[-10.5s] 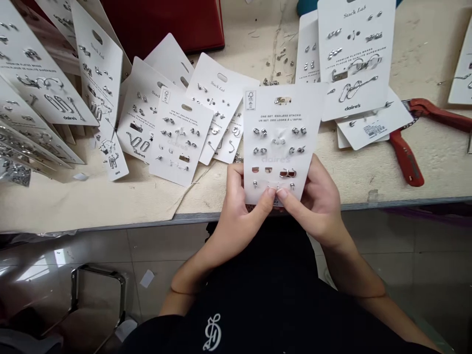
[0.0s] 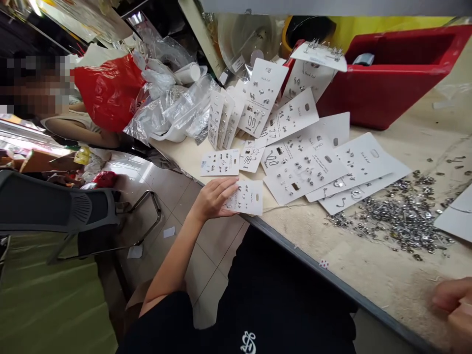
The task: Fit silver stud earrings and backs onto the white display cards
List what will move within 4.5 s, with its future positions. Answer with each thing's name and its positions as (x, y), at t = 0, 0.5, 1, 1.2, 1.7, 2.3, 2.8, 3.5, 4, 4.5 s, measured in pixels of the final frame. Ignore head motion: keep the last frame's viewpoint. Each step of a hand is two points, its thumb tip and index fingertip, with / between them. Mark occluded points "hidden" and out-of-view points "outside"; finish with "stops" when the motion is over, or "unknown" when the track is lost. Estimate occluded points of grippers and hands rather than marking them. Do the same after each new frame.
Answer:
white display card with stud earrings: (243, 197) (247, 191) (247, 184) stops
white Stack Lab card with paperclip earrings: (291, 116) (291, 116) (291, 116) (287, 115) (246, 134) (364, 183) (378, 184) (380, 181) (385, 179) (393, 177)
left hand: (241, 215)/(241, 187) (238, 206)/(241, 182) (256, 168)/(249, 162) (248, 160)/(248, 163) (226, 123)/(219, 125) (329, 246)/(325, 253) (302, 197)/(309, 184) (317, 208)/(319, 205) (334, 220)/(342, 214) (330, 221)/(331, 225)

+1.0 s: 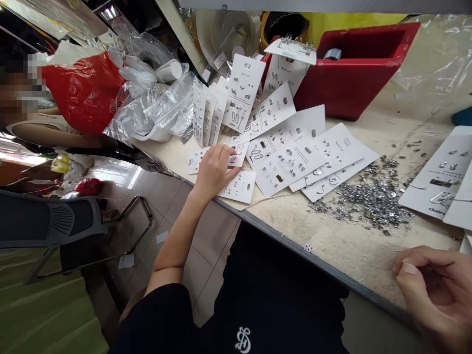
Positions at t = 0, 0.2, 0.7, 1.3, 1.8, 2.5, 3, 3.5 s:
white Stack Lab card with paperclip earrings: (270, 111) (268, 110) (227, 128) (335, 167) (347, 168) (349, 166) (354, 163) (360, 161)
left hand: (242, 163)/(235, 158) (234, 155)/(234, 158) (205, 118)/(199, 120) (308, 228)/(305, 236) (282, 185)/(288, 172) (296, 194)/(297, 191) (312, 204)/(318, 198) (309, 206)/(310, 209)
right hand: (392, 263)/(403, 266) (394, 261)/(403, 260) (404, 252)/(403, 241) (330, 205)/(335, 166) (323, 206)/(341, 172) (305, 210)/(343, 160) (310, 211)/(344, 161) (318, 202)/(353, 158)

